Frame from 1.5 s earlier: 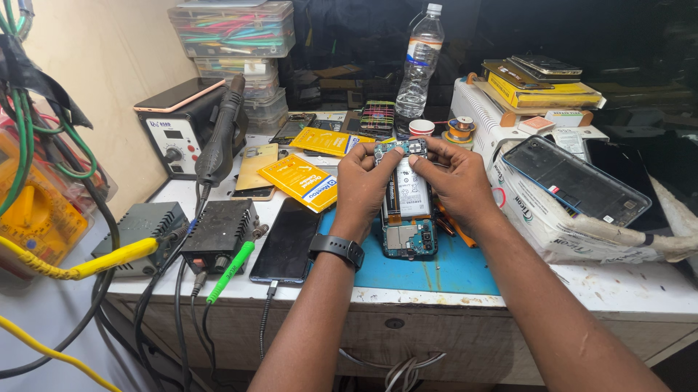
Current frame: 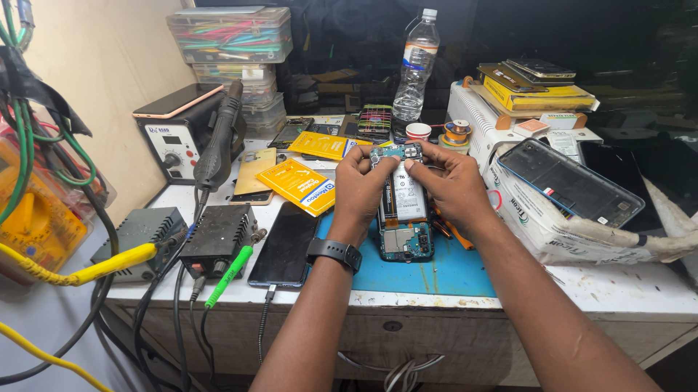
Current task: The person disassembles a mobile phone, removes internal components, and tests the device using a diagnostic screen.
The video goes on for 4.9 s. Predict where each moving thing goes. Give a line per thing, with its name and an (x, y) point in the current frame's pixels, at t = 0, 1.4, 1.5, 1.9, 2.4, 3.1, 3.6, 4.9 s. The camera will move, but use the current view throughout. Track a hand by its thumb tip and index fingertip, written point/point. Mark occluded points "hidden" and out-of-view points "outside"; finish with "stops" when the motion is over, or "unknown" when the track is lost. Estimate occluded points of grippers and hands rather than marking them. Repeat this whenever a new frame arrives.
opened smartphone with exposed battery: (404, 204) (402, 203) (402, 203) (402, 204) (401, 203) (420, 163) (382, 168) (343, 172)
left hand: (394, 158)/(387, 153) (393, 154)/(384, 151) (392, 156)/(384, 153) (391, 155)/(384, 153) (390, 156)/(382, 154) (389, 138)/(397, 158) (341, 144)/(345, 143) (291, 148)/(353, 150)
right hand: (409, 167)/(403, 149) (407, 171)/(408, 154) (406, 171)/(408, 152) (405, 171)/(407, 150) (404, 173)/(403, 148) (446, 145)/(455, 135) (405, 180)/(408, 164) (405, 177)/(413, 175)

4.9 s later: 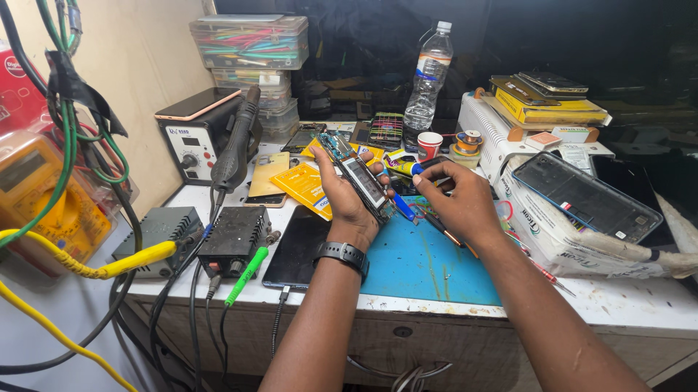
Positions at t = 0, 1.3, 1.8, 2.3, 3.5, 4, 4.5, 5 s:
opened smartphone with exposed battery: (357, 176) (343, 186) (327, 177) (315, 170) (324, 177) (309, 192) (339, 262) (338, 273)
dark blue phone back cover: hidden (319, 130) (319, 130) (319, 130) (360, 117) (417, 201) (428, 232) (422, 271)
black inner phone cover plate: hidden hidden (321, 144) (321, 144) (364, 134) (430, 224) (450, 254) (447, 279)
yellow packet with white label: (340, 150) (323, 135) (297, 166) (323, 177) stops
left hand: (307, 151)/(367, 155) (336, 162)/(344, 173) (343, 164)/(331, 151) (339, 160)/(328, 157) (336, 163)/(327, 161) (298, 171)/(313, 178) (329, 234)/(344, 238) (331, 252)/(346, 237)
right hand: (417, 183)/(424, 181) (350, 150)/(357, 150) (338, 156)/(340, 158) (345, 158)/(355, 156) (390, 137)/(391, 146) (457, 220)/(459, 234) (469, 240)/(468, 246) (457, 254)/(453, 248)

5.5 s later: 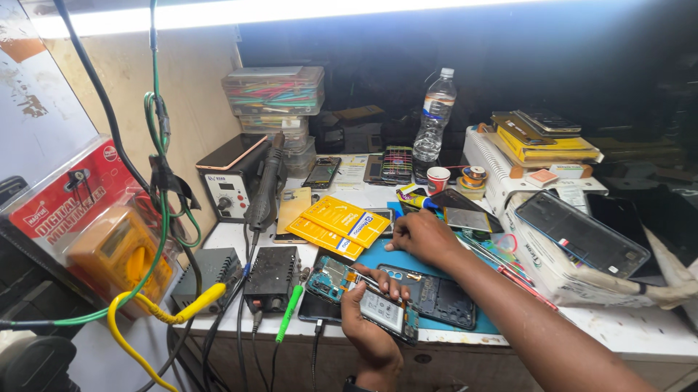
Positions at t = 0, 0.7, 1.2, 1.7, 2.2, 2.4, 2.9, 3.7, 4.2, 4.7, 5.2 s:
dark blue phone back cover: (428, 296) (428, 296) (428, 300) (429, 300) (427, 293) (426, 292) (424, 291) (426, 294) (431, 277) (443, 268) (431, 275)
black inner phone cover plate: (446, 302) (446, 302) (450, 310) (449, 311) (448, 302) (449, 300) (444, 303) (445, 254) stops
right hand: (387, 249)/(400, 239) (371, 250)/(396, 232) (447, 313)/(428, 289) (425, 285)/(425, 274) (435, 320)/(428, 266) (437, 319)/(428, 265) (435, 295)/(430, 279) (448, 233)/(449, 215) (452, 261)/(458, 255) (465, 264)/(468, 251) (450, 286)/(449, 271)

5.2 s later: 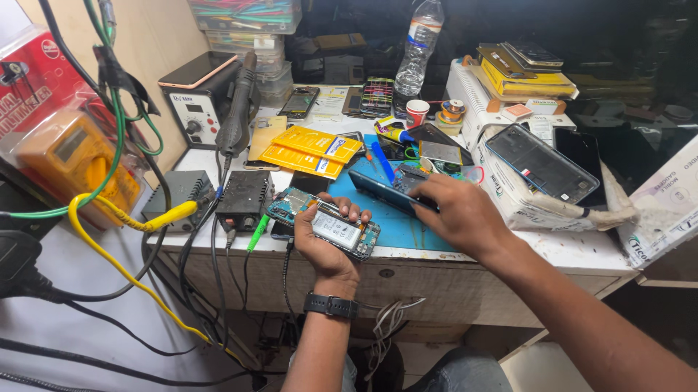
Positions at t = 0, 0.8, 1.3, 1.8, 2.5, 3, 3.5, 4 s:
opened smartphone with exposed battery: (324, 223) (324, 221) (368, 155) (379, 147) stops
dark blue phone back cover: (393, 194) (401, 172) (417, 88) (392, 112) stops
left hand: (310, 207)/(328, 197) (309, 200)/(329, 193) (331, 120)/(378, 122) (341, 116)/(380, 105) (340, 116)/(383, 107) (340, 118)/(383, 107) (347, 114)/(392, 107) (348, 112)/(397, 109)
right hand: (413, 211)/(413, 197) (425, 194)/(428, 179) (437, 117)/(441, 93) (407, 140)/(400, 119) (385, 129)/(385, 120) (376, 128)/(381, 121) stops

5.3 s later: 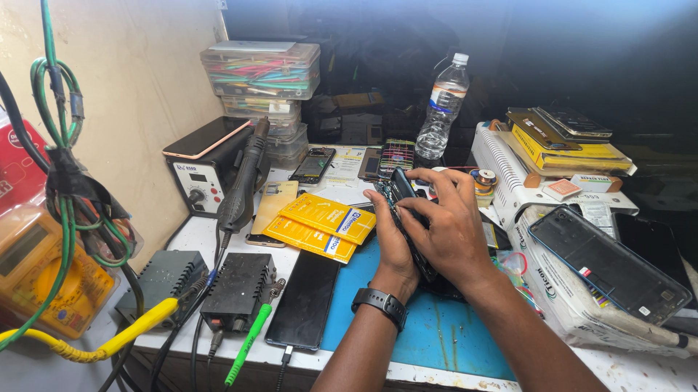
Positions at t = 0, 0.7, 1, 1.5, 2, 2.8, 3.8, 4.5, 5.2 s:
left hand: (366, 194)/(419, 187) (368, 192)/(420, 190) (367, 192)/(420, 192) (368, 192)/(417, 191) (371, 191)/(420, 190) (368, 189)/(421, 175) (377, 188)/(433, 185) stops

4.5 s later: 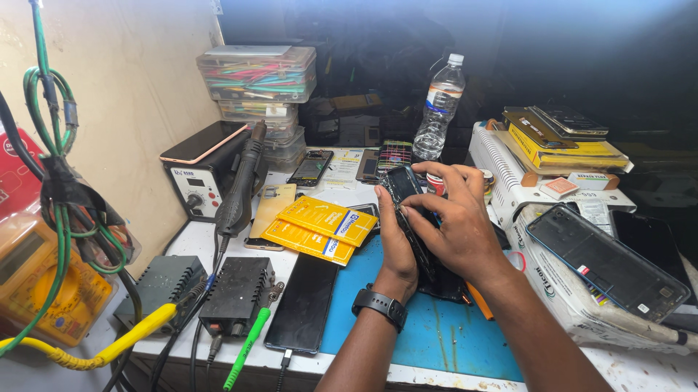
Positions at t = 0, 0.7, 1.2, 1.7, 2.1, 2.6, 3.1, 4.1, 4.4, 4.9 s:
left hand: (375, 189)/(431, 187) (377, 192)/(426, 190) (367, 192)/(418, 182) (365, 193)/(409, 180) (364, 191)/(408, 180) (360, 191)/(406, 182) (367, 191)/(415, 184) (375, 189)/(433, 188) (371, 190)/(429, 189) (370, 192)/(428, 191)
right hand: (407, 217)/(408, 209) (407, 216)/(410, 208) (410, 222)/(409, 207) (415, 227)/(409, 212) (423, 230)/(402, 213) (414, 240)/(401, 206) (417, 224)/(415, 216) (407, 216)/(410, 205) stops

